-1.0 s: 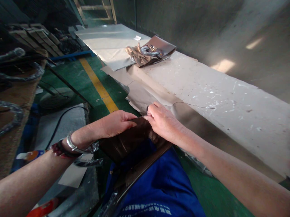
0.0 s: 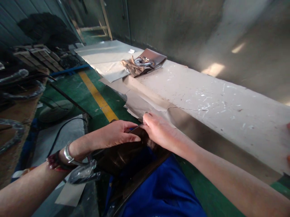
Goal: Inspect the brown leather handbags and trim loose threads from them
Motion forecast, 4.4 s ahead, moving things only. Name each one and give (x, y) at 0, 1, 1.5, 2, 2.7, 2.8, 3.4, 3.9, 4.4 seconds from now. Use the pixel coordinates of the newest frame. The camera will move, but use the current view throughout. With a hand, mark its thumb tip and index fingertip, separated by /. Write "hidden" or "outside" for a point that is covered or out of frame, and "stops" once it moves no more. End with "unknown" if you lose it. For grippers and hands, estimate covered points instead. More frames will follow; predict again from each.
brown leather handbag: (134, 164) (142, 167) (140, 168) (141, 163) (145, 168) (138, 166) (150, 178) (150, 172) (147, 171)
left hand: (141, 139)/(144, 135) (149, 135)/(154, 136) (146, 136)/(152, 136) (146, 137)/(152, 138) (150, 140)/(164, 138) (146, 137)/(159, 134) (145, 153)/(154, 158) (150, 145)/(157, 152) (151, 145)/(157, 149)
right hand: (145, 125)/(145, 127) (157, 135)/(159, 138) (154, 136)/(159, 138) (156, 133)/(158, 138) (158, 142)/(154, 142) (161, 145)/(158, 141) (170, 155)/(166, 162) (164, 151)/(175, 157) (159, 145)/(167, 152)

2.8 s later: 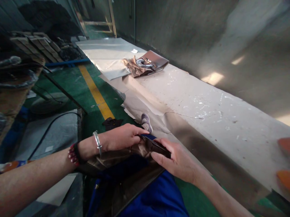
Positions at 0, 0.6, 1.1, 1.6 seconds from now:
brown leather handbag: (127, 173) (138, 187) (139, 180) (135, 178)
left hand: (138, 142)/(152, 140) (135, 159)/(144, 165) (142, 151)/(148, 158) (143, 150)/(149, 155)
right hand: (153, 152)/(150, 147) (161, 163)/(157, 170) (156, 158)/(166, 165) (151, 151)/(159, 159)

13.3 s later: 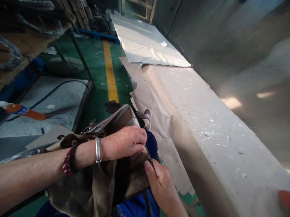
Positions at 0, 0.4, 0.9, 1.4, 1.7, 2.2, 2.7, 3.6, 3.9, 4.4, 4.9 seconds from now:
brown leather handbag: (104, 170) (105, 170) (97, 171) (103, 164) (103, 161) (102, 161) (103, 161) (106, 159) (106, 155) stops
left hand: (145, 148)/(141, 152) (144, 148)/(142, 150) (119, 140)/(121, 144) (131, 129)/(137, 121) (131, 128)/(139, 123) (129, 129)/(137, 122) (132, 128)/(140, 124) (134, 127)/(140, 126) (133, 128)/(137, 129) (132, 129)/(136, 130) (132, 129)/(133, 129)
right hand: (145, 163)/(145, 176) (138, 163)/(145, 167) (139, 155)/(137, 160) (135, 157)/(130, 144) (133, 155)/(127, 144) (134, 155)/(129, 143) (135, 155)/(130, 145) (135, 154)/(128, 145) (135, 153)/(128, 144) stops

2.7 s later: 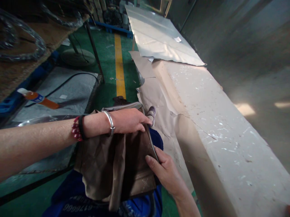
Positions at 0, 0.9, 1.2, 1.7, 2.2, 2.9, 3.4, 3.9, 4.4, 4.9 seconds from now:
brown leather handbag: (116, 158) (118, 156) (119, 153) (118, 152) (119, 151) (110, 145) (101, 144) (101, 149) (104, 147) (122, 151)
left hand: (144, 128)/(152, 124) (146, 128)/(151, 127) (146, 129)/(149, 130) (145, 129)/(148, 130) (145, 129)/(146, 130) (119, 120)/(123, 124) (113, 112)/(113, 118) unknown
right hand: (147, 157)/(141, 146) (147, 155)/(140, 145) (147, 155)/(140, 144) (147, 154)/(139, 144) (148, 153)/(139, 144) (140, 130)/(142, 140) (127, 140)/(122, 130) (127, 143)/(124, 133) (129, 143)/(123, 133) (142, 136)/(143, 142)

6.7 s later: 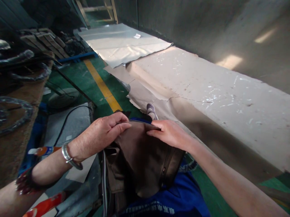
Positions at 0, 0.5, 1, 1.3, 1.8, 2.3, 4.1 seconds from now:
brown leather handbag: (140, 162) (141, 161) (141, 160) (140, 161) (139, 162) (141, 160) (111, 135)
right hand: (149, 132)/(157, 135) (149, 134)/(155, 138) (150, 133)/(152, 137) (147, 134)/(153, 138) (147, 134)/(157, 140) (147, 135)/(156, 140) (147, 92)/(163, 110)

